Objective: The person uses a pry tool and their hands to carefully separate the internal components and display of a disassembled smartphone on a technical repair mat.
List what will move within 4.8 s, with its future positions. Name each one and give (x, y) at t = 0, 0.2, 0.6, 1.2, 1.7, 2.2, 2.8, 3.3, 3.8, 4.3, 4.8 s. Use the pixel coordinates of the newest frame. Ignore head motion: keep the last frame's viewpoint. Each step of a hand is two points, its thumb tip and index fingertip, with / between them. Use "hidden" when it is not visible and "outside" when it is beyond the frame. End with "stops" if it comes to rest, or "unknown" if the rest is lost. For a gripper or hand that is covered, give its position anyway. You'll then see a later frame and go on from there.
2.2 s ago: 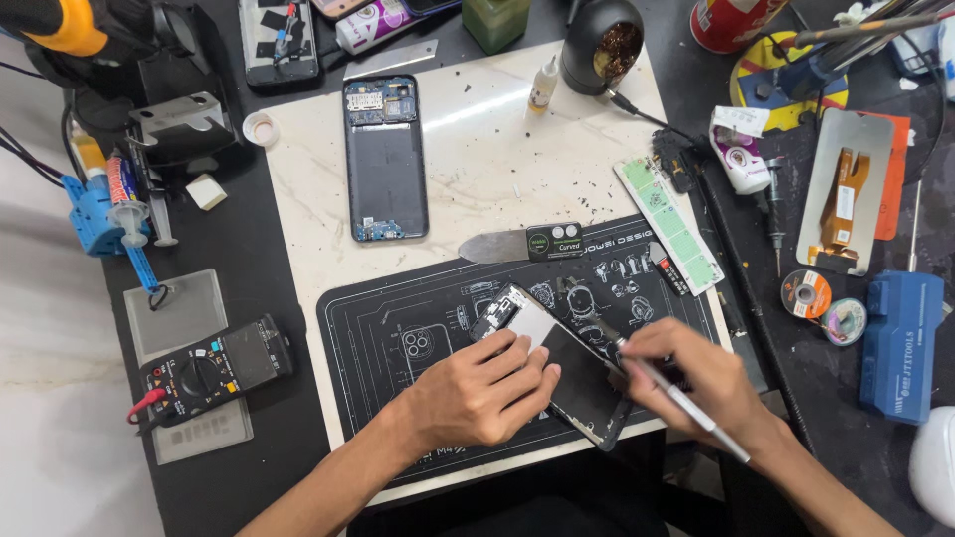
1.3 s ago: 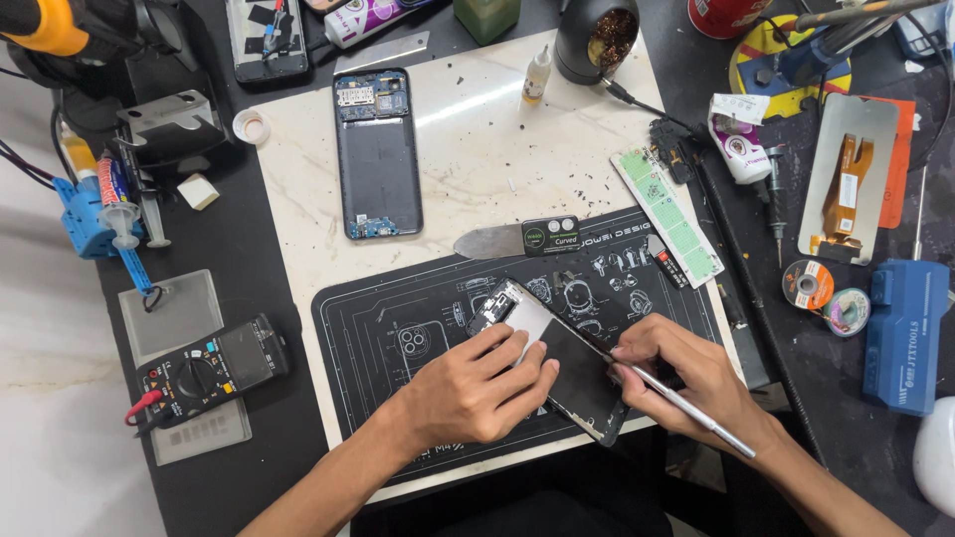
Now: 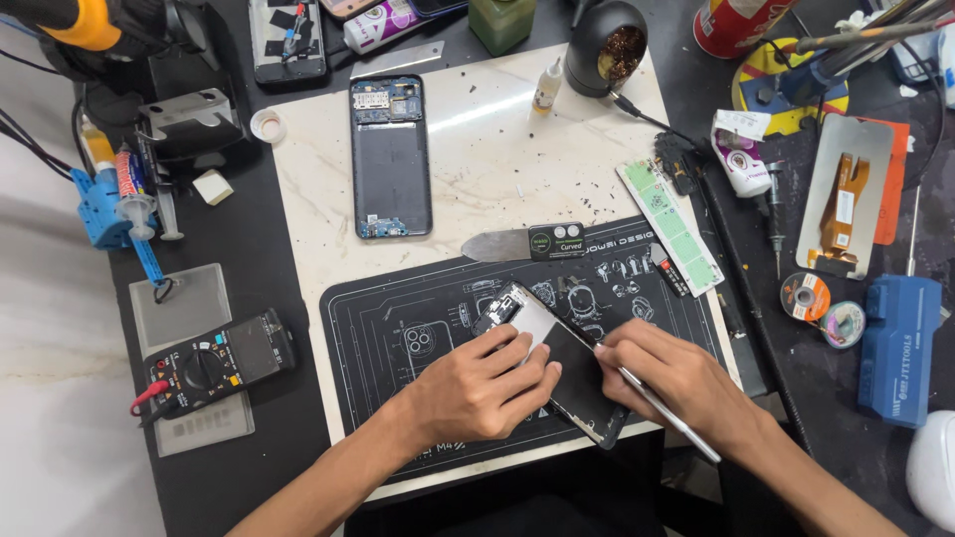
silver-handled pry knife: (651, 398) (629, 371) (606, 353) (622, 366) (609, 371) (612, 367) (606, 364) (593, 350) (631, 384) (621, 381) (614, 381)
right hand: (601, 381)/(605, 359) (585, 360)/(582, 335) (561, 343)/(558, 318) (567, 349)/(565, 324) (561, 351)/(565, 331) (562, 349)/(563, 328) (554, 349)/(561, 329) (551, 332)/(548, 310) (582, 362)/(584, 343) (577, 357)/(576, 336) (568, 363)/(569, 339)

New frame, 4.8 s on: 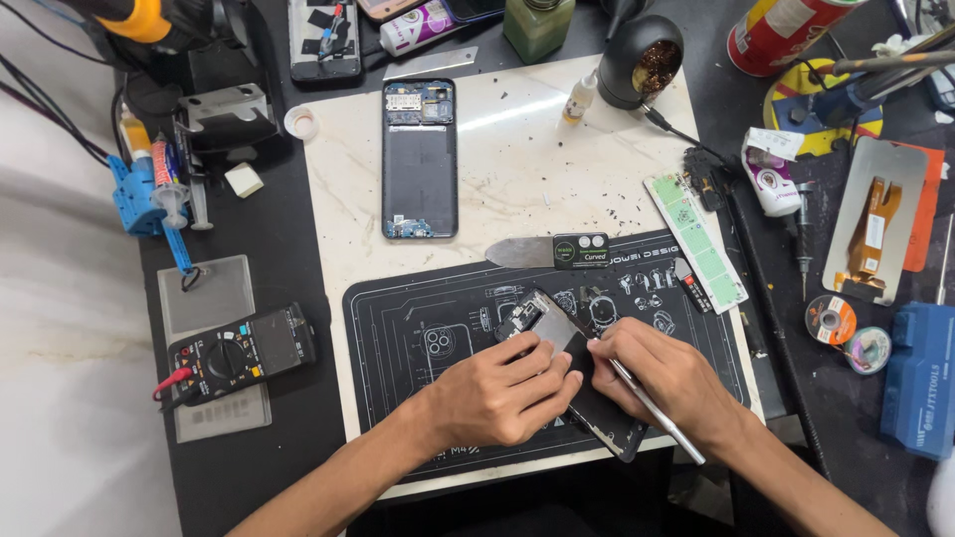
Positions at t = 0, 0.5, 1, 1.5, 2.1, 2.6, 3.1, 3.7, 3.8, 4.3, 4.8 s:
black and silver phone display frame: (577, 374) (579, 376) (578, 376) (578, 377) (575, 382) (543, 346) (509, 348) (542, 388) (554, 393) (522, 374) (498, 342)
silver-handled pry knife: (639, 391) (638, 386) (642, 379) (626, 374) (654, 358) (635, 388) (684, 400) (656, 405) (657, 405) (642, 401) (641, 397)
left hand: (560, 388)/(574, 372) (556, 391)/(570, 374) (556, 391)/(570, 376) (558, 389)/(566, 378) (558, 387)/(572, 367) (559, 392)/(537, 304) (567, 388)/(509, 305) (585, 420)/(547, 372) (582, 427)/(554, 394) (569, 417)/(519, 343) (539, 381)/(496, 302)
right hand: (592, 370)/(594, 346) (595, 361)/(596, 339) (595, 355)/(599, 333) (569, 375)/(582, 339) (607, 344)/(611, 337) (588, 353)/(595, 328) (645, 357)/(629, 321) (612, 378)/(625, 358) (611, 378)/(626, 359) (602, 378)/(616, 359) (598, 377)/(609, 352)

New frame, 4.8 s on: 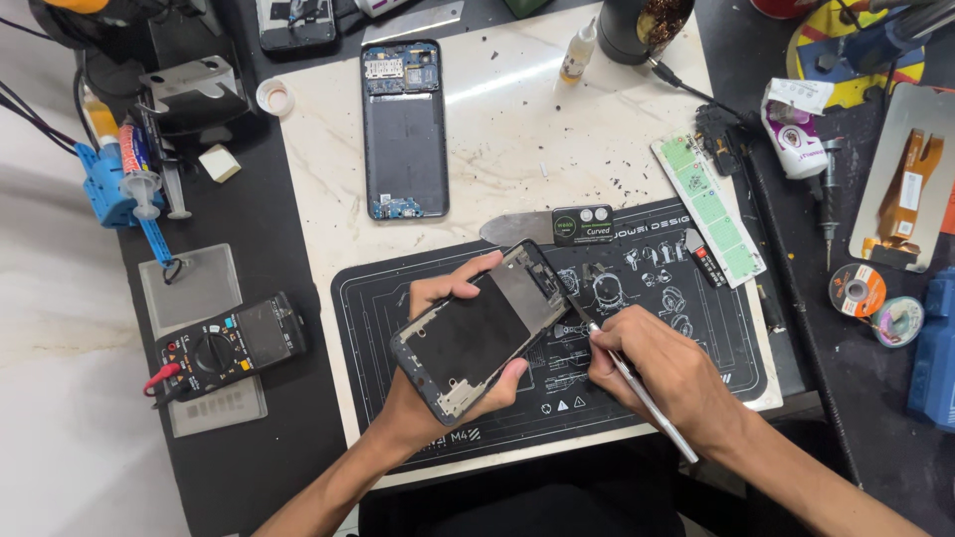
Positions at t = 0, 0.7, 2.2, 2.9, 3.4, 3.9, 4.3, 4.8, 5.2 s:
black and silver phone display frame: (480, 333) (486, 345) (481, 342) (483, 344) (514, 371) (494, 355) (494, 360) (486, 343) (483, 338)
left hand: (526, 371)/(476, 292) (534, 380)/(486, 304) (526, 374)/(476, 300) (527, 379)/(477, 307) (559, 408)/(509, 351) (542, 389)/(489, 317) (544, 394)/(486, 324) (530, 376)/(480, 300) (530, 373)/(476, 296)
right hand: (591, 363)/(601, 337) (599, 356)/(612, 337) (587, 357)/(599, 342) (595, 341)/(602, 318) (589, 354)/(606, 337) (592, 352)/(599, 328) (593, 356)/(604, 344) (589, 351)/(593, 325) (591, 351)/(600, 331)

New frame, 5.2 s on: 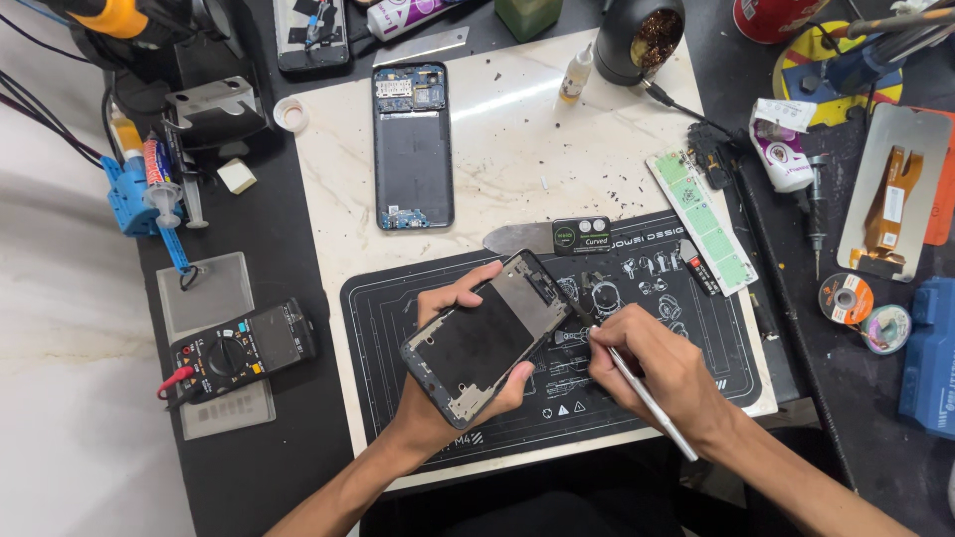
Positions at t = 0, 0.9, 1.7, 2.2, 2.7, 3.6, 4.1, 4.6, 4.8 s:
black and silver phone display frame: (486, 340) (486, 343) (483, 338) (479, 329) (485, 329) (522, 346) stops
silver-handled pry knife: (634, 382) (641, 363) (650, 393) (659, 387) (653, 394) (659, 394) stops
left hand: (532, 375)/(480, 299) (529, 376)/(480, 305) (525, 382)/(428, 289) (491, 380)/(441, 318) (487, 383)/(482, 314) (555, 388)/(544, 292) (556, 386)/(541, 291) (554, 391)/(545, 306) (555, 393)/(543, 307)
right hand: (592, 355)/(600, 335) (592, 328)/(596, 310) (606, 359)/(612, 344) (625, 358)/(633, 345) (606, 370)/(620, 355) (618, 365)/(633, 353) (615, 365)/(629, 349) (617, 368)/(630, 347) (621, 370)/(632, 349)

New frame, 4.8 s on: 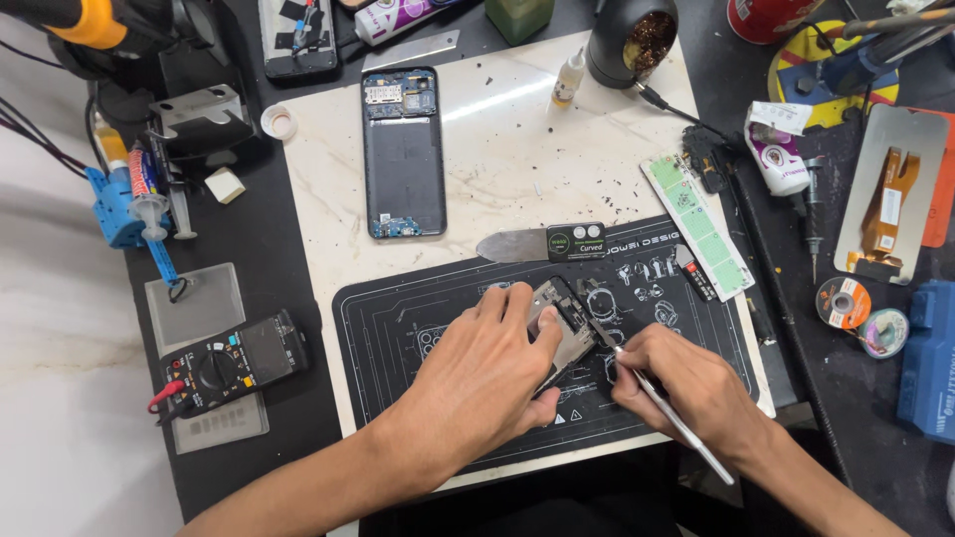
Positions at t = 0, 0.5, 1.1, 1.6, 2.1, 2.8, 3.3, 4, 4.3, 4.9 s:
silver-handled pry knife: (660, 398) (649, 392) (647, 387) (650, 389) (646, 386) (640, 383) (655, 394) (643, 387) (641, 387) (656, 410)
right hand: (618, 378)/(628, 357) (611, 372)/(622, 352) (607, 363)/(616, 345) (604, 363)/(614, 342) (602, 359)/(612, 339) (596, 354)/(604, 332) (608, 366)/(622, 354) (601, 359)/(613, 342) (596, 358)/(609, 340) (613, 373)/(631, 363)

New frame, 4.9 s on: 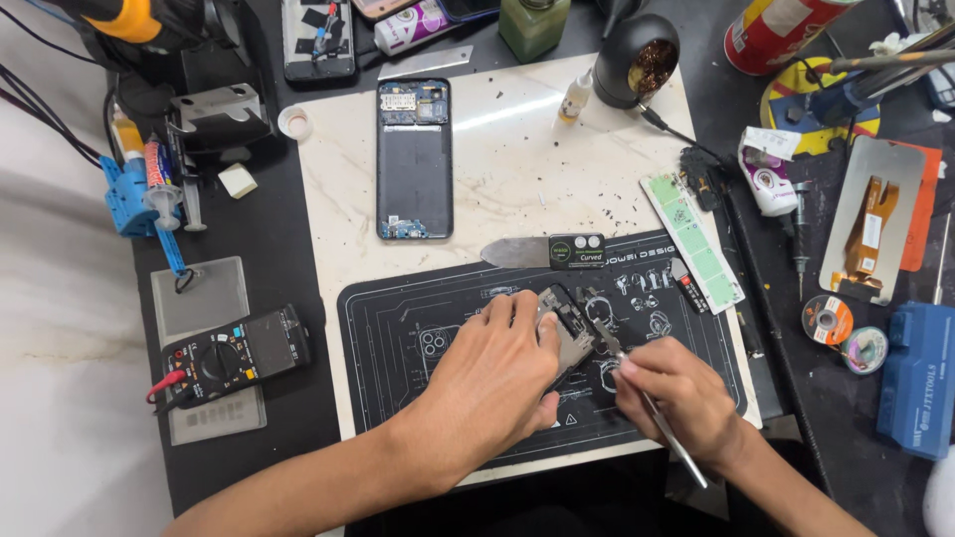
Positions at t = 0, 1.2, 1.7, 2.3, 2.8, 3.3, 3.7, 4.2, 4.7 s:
silver-handled pry knife: (655, 410) (644, 400) (642, 401) (637, 393) (640, 399) (642, 398) (637, 392) stops
right hand: (613, 375)/(632, 364) (603, 368)/(615, 347) (601, 371)/(611, 348) (599, 366)/(607, 343) (600, 363)/(609, 344) (599, 364)/(612, 350) (598, 366)/(605, 344) (596, 363)/(611, 349) (597, 357)/(607, 339)

